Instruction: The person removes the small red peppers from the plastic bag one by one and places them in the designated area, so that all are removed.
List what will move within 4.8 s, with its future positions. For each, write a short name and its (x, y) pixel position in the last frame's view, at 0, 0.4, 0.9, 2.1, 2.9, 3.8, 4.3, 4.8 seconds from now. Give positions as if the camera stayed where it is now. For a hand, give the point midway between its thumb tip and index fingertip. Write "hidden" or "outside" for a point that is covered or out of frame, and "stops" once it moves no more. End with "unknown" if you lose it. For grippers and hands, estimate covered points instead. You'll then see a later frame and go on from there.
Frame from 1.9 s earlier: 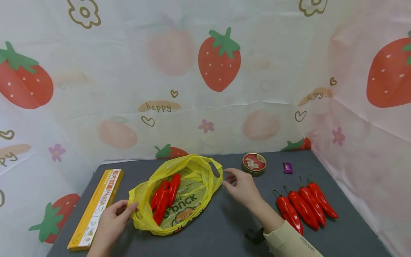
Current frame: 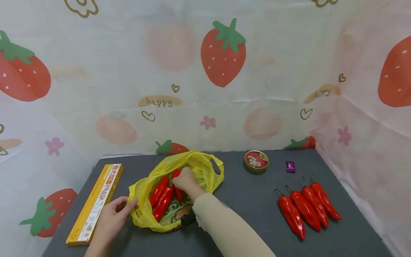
small red pepper: (178, 186) (183, 186) (192, 192) (244, 203) (277, 212) (278, 218) stops
right hand: (177, 176) (181, 177) (189, 181) (238, 188) (269, 196) (272, 203) (261, 193) (231, 183)

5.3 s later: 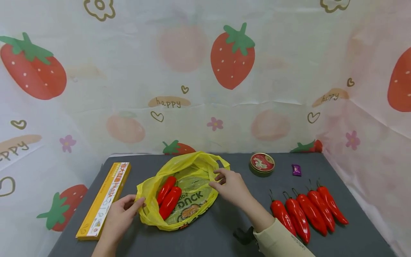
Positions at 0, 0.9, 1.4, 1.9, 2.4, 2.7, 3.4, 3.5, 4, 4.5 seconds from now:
small red pepper: (170, 202) (170, 202) (170, 201) (185, 194) (204, 204) (216, 209) (258, 217) (262, 218) (271, 221) (276, 228)
right hand: (208, 174) (180, 182) (175, 186) (183, 174) (199, 183) (212, 187) (249, 195) (253, 196) (261, 199) (261, 201)

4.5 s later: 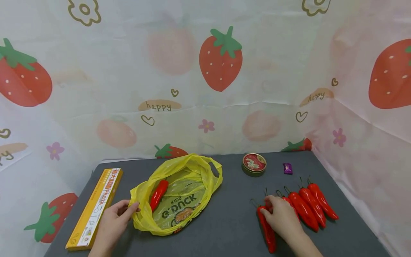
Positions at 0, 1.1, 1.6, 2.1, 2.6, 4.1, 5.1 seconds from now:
small red pepper: (266, 227) (266, 222) (265, 217) stops
small red pepper: (159, 194) (159, 194) (159, 194) (159, 194) (159, 194) (158, 198) (187, 204)
right hand: (254, 201) (255, 204) (247, 190) (212, 179) (182, 173) (160, 186) (183, 188)

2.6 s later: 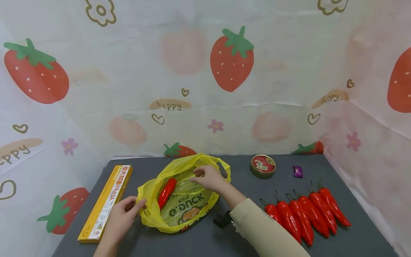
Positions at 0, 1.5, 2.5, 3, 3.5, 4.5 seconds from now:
small red pepper: (166, 193) (166, 196) (194, 203) (231, 207) (251, 214) (263, 215)
right hand: (190, 172) (168, 184) (190, 187) (225, 189) (243, 196) (254, 205)

